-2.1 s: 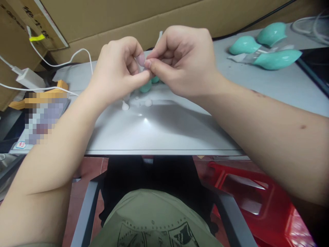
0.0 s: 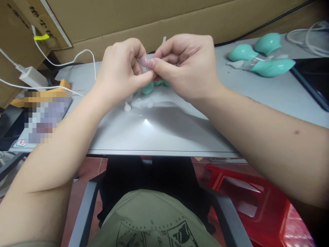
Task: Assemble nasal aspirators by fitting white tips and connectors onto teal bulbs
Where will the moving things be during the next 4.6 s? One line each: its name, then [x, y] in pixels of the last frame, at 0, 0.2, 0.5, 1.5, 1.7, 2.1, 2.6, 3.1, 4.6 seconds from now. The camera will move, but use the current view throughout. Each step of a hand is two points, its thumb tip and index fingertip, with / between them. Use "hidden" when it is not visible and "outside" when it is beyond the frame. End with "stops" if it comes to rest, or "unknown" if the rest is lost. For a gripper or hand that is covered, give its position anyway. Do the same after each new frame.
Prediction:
clear plastic connector: [144, 64] [144, 65] [147, 63] [150, 66] [150, 67] [151, 66] [147, 63] [146, 61] [150, 63]
left hand: [155, 75]/[140, 69] [153, 75]/[142, 72] [159, 76]/[143, 70] [152, 80]/[146, 74] [155, 79]/[147, 73] [168, 79]/[147, 72] [163, 76]/[143, 66] [167, 72]/[142, 68] [166, 78]/[145, 67]
right hand: [144, 64]/[156, 65] [144, 67]/[155, 65] [144, 66]/[158, 63] [162, 71]/[162, 62] [161, 72]/[163, 62] [158, 69]/[164, 61] [146, 70]/[161, 60] [143, 63]/[155, 63] [153, 69]/[159, 60]

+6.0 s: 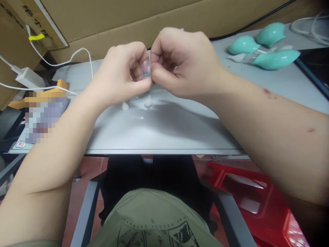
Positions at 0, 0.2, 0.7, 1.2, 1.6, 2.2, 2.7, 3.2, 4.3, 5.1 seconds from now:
clear plastic connector: [147, 69] [146, 70] [146, 67] [145, 65] [145, 64] [145, 63] [144, 63] [143, 64] [142, 66] [143, 72]
left hand: [153, 83]/[140, 76] [147, 85]/[139, 78] [150, 80]/[141, 74] [154, 78]/[141, 73] [152, 79]/[140, 72] [158, 77]/[140, 72] [149, 77]/[138, 73] [145, 78]/[138, 73] [143, 79]/[139, 74] [143, 85]/[139, 80]
right hand: [152, 72]/[158, 65] [155, 74]/[158, 68] [152, 73]/[157, 67] [152, 67]/[156, 61] [148, 69]/[157, 60] [150, 72]/[155, 62] [151, 73]/[156, 63] [150, 75]/[154, 63] [150, 68]/[153, 68] [153, 73]/[150, 74]

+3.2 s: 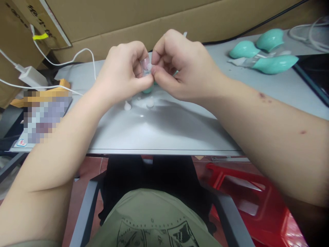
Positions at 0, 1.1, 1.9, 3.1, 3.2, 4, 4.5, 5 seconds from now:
clear plastic connector: [147, 65] [146, 68] [147, 74] [147, 77] [147, 76] [146, 69] [146, 64] [146, 64]
left hand: [149, 80]/[142, 74] [146, 81]/[143, 75] [147, 86]/[143, 81] [147, 90]/[145, 85] [147, 88]/[143, 84] [175, 128]/[162, 110] [158, 75]/[141, 71] [153, 76]/[144, 72]
right hand: [154, 76]/[158, 65] [154, 70]/[157, 70] [156, 75]/[153, 76] [156, 82]/[156, 81] [156, 80]/[155, 80] [151, 75]/[153, 70] [149, 71]/[154, 68] [146, 75]/[152, 72]

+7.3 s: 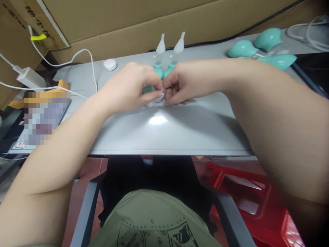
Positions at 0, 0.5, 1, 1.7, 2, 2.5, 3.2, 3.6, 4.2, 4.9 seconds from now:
clear plastic connector: [161, 95] [157, 90] [154, 91] stops
small white silicone tip: [150, 104] [150, 104] [150, 104] [151, 105] [158, 90] [156, 63] [156, 71] [157, 68] [153, 54] [153, 55]
left hand: [158, 94]/[157, 100] [154, 91]/[151, 97] [150, 95]/[148, 96] [143, 101]/[144, 105] [157, 87]/[150, 94] [155, 73]/[163, 61] [155, 71]/[155, 83] [153, 68]/[149, 82] [152, 55]/[150, 65] [161, 55]/[152, 60]
right hand: [167, 102]/[164, 102] [164, 94]/[162, 96] [161, 91]/[158, 93] [161, 85]/[158, 89] [158, 81]/[156, 85] [154, 59]/[156, 63] [158, 75]/[153, 71] [160, 70]/[155, 68] [155, 47]/[153, 53] [154, 50]/[158, 52]

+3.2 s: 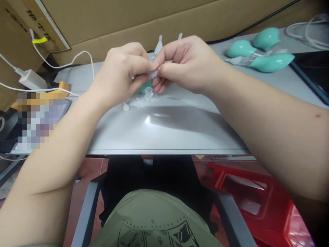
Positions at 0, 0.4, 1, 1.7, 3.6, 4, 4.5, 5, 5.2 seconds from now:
small white silicone tip: [154, 72] [154, 69] [150, 56] [150, 57] [153, 102] [149, 103] stops
teal bulb: [169, 73] [169, 73] [169, 73] [169, 73] [169, 73] [169, 73] [169, 73] [171, 71] [184, 52]
white nozzle with clear connector: [180, 36] [180, 36] [180, 36] [180, 36] [180, 36] [180, 36] [180, 36] [180, 43] [211, 6]
left hand: [153, 72]/[153, 84] [151, 69]/[148, 82] [150, 57]/[148, 66] [158, 57]/[150, 61] [142, 102]/[145, 104] [150, 94]/[143, 99] [156, 83]/[142, 92] [155, 79]/[146, 88] [156, 69]/[152, 75]
right hand: [156, 76]/[151, 72] [158, 71]/[152, 69] [152, 49]/[151, 55] [152, 52]/[155, 54] [162, 102]/[167, 104] [174, 57]/[182, 62] [182, 44]/[187, 20] [177, 53]/[180, 53] [195, 6]/[210, 19]

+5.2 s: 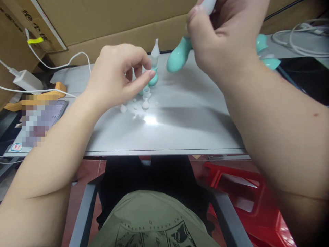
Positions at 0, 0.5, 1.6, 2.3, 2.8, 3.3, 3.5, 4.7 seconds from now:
teal bulb: [178, 56] [150, 71] [156, 72] [165, 70] [166, 81] stops
white nozzle with clear connector: [203, 14] [176, 38] [195, 27] [198, 27] [192, 35] [182, 41] [176, 45] [172, 45]
left hand: [152, 71]/[148, 77] [158, 69]/[163, 74] [168, 77]/[166, 72] [165, 80]/[169, 75] [161, 86]/[165, 80] [170, 74]/[174, 63] [165, 68]/[170, 67] [176, 59]/[152, 75]
right hand: [189, 13]/[202, 25] [139, 36]/[171, 46] outside/[203, 19] [182, 12]/[204, 22] [176, 26]/[193, 36] [161, 40]/[179, 38] [153, 53]/[170, 46] [158, 41]/[176, 42]

